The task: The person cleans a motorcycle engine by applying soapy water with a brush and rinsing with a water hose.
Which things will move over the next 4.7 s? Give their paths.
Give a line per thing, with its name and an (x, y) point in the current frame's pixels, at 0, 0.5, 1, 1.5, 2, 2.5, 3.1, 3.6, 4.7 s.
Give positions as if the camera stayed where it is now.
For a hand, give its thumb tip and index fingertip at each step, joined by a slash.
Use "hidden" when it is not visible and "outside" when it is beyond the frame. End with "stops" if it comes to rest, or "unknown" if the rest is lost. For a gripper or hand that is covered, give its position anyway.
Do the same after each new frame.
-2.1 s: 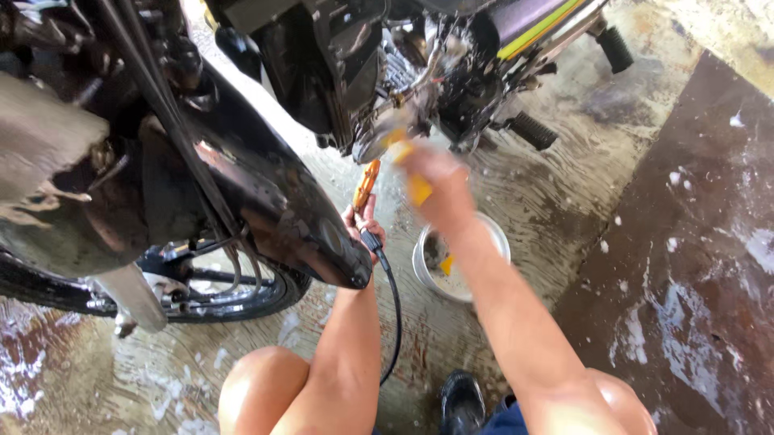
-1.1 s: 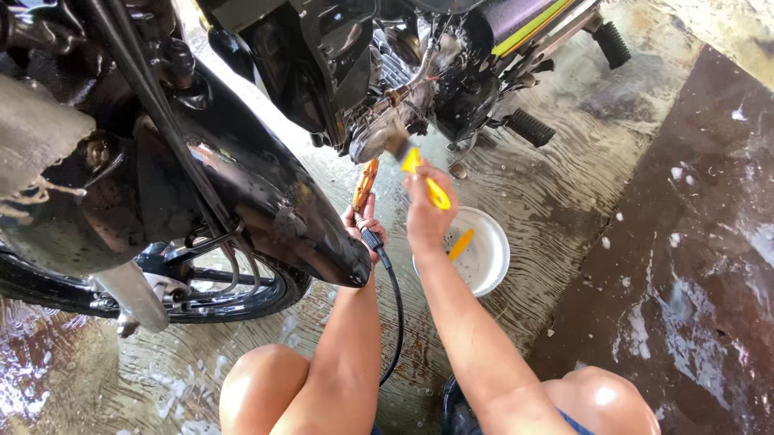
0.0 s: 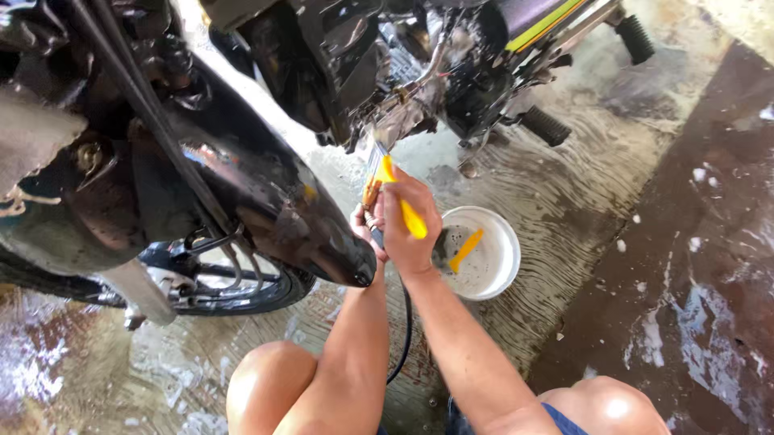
yellow-handled paintbrush: (392, 182) (386, 192) (485, 236) (479, 202) (419, 171) (411, 175) (398, 186) (402, 182) (406, 173)
right hand: (398, 194)/(399, 186) (379, 212)/(371, 197) (502, 220)/(500, 222) (494, 208)/(487, 201) (432, 184)/(424, 175) (424, 185)/(413, 176) (416, 195)/(405, 186) (423, 188)/(410, 180) (403, 203)/(407, 178)

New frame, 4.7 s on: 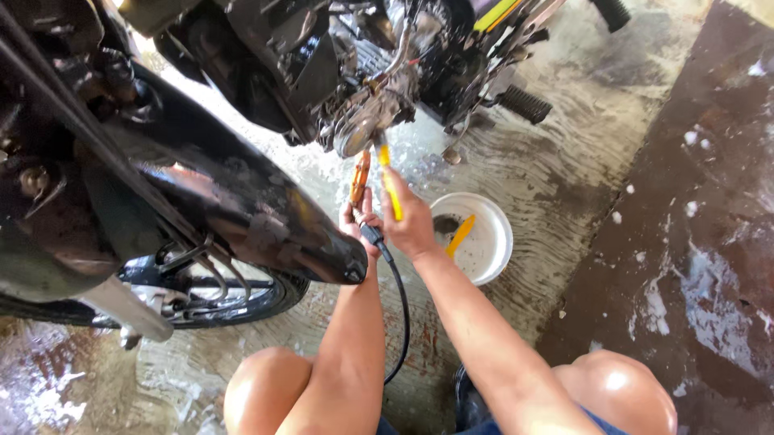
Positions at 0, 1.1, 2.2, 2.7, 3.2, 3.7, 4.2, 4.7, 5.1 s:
yellow-handled paintbrush: (386, 167) (356, 180) (396, 98) (400, 102) (461, 139) (466, 215) (383, 120) (365, 124) (387, 123)
right hand: (386, 196)/(388, 171) (364, 203)/(365, 180) (410, 93)/(397, 98) (431, 113)/(411, 104) (491, 144)/(475, 135) (461, 211)/(467, 216) (411, 104)/(406, 112) (394, 105)/(388, 118) (402, 128)/(400, 129)

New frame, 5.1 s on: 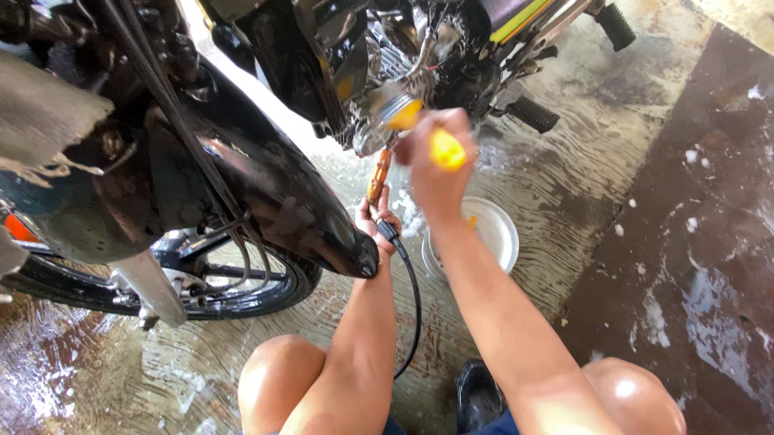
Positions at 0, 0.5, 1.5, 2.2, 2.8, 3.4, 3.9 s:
yellow-handled paintbrush: (412, 120) (381, 148) (365, 140) (414, 107) (450, 74) (434, 101) (413, 99)
right hand: (426, 125)/(424, 126) (396, 151)/(392, 150) (357, 154)/(354, 134) (429, 102)/(425, 96) (446, 93)/(447, 83) (428, 121)/(427, 109) (404, 121)/(397, 105)

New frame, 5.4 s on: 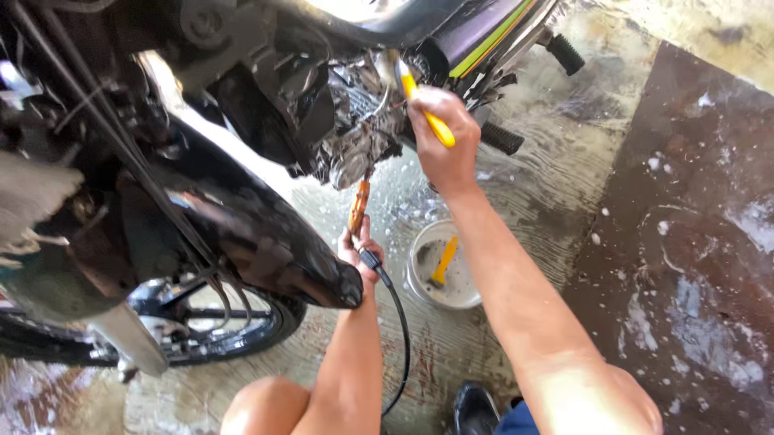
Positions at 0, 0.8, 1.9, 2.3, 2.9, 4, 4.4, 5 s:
yellow-handled paintbrush: (414, 95) (374, 100) (333, 69) (346, 118) (383, 156) (348, 204) (441, 262) (392, 126)
orange spray gun with black hose: (356, 224) (357, 223) (360, 221) (360, 220) (356, 219) (367, 189) (362, 220) (361, 219)
right hand: (408, 102)/(410, 93) (399, 112)/(397, 102) (348, 100)/(339, 86) (342, 148)/(336, 136) (386, 185)/(389, 175) (348, 221)/(347, 208) (432, 262)/(436, 261) (398, 124)/(394, 119)

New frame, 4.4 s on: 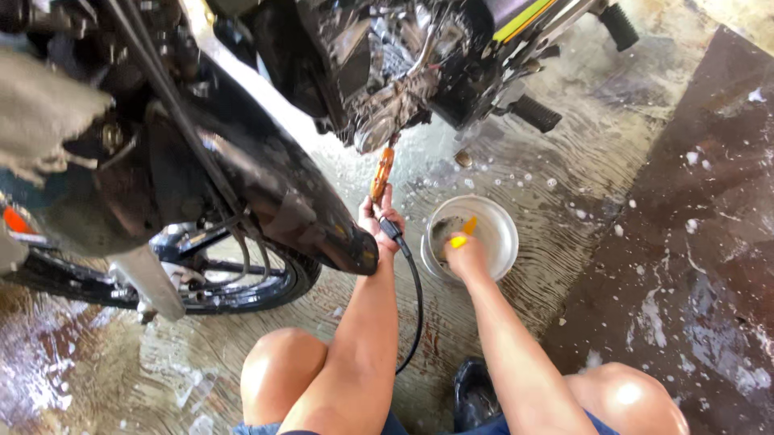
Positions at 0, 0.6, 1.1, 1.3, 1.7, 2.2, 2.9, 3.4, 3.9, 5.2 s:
yellow-handled paintbrush: (455, 240) (424, 89) (402, 85) (396, 88) (438, 124) (429, 110) (414, 121) (373, 162) (356, 158) (460, 231)
orange spray gun with black hose: (377, 191) (377, 190) (375, 191) (377, 187) (377, 190) (379, 190) (376, 191) (392, 156) hidden (384, 189)
right hand: (446, 240)/(450, 239) (431, 87)/(427, 83) (417, 89)/(415, 79) (413, 103)/(415, 89) (442, 128)/(441, 124) (434, 108)/(428, 113) (419, 114)/(418, 116) (368, 167)/(371, 159) (342, 150)/(344, 142) (451, 237)/(454, 235)

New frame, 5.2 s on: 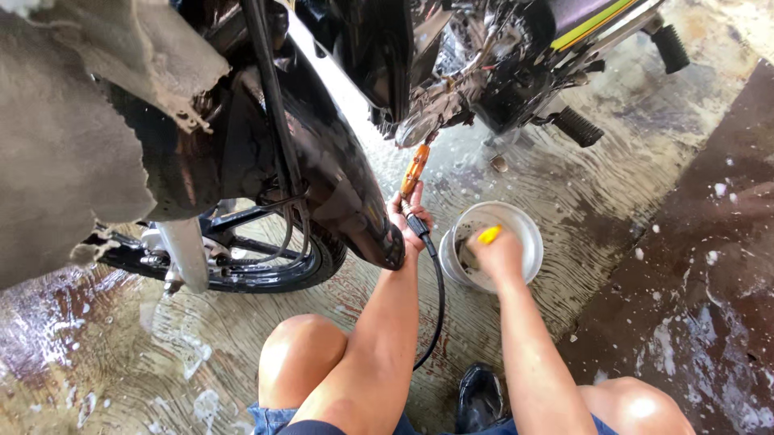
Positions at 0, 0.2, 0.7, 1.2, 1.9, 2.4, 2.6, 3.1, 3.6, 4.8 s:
yellow-handled paintbrush: (481, 239) (494, 201) (397, 173) (391, 171) (407, 178) (449, 156) (461, 167) (442, 163) (443, 161) (491, 213)
orange spray gun with black hose: (408, 187) (408, 187) (415, 168) (415, 170) (386, 199) (389, 187) (389, 194) (385, 193) (383, 191) (388, 184)
left hand: (396, 196)/(410, 186) (397, 195)/(411, 184) (392, 191)/(404, 180) (389, 193)/(404, 185) (378, 200)/(397, 193) (367, 203)/(387, 198) (366, 203)/(386, 198) (373, 204)/(386, 199) (376, 199)/(386, 192) (378, 192)/(388, 184)
right hand: (471, 244)/(474, 242) (491, 205)/(495, 201) (396, 205)/(393, 196) (394, 203)/(387, 194) (407, 192)/(409, 185) (478, 162)/(468, 159) (486, 176)/(475, 173) (455, 165)/(450, 159) (454, 165)/(447, 161) (496, 224)/(493, 217)

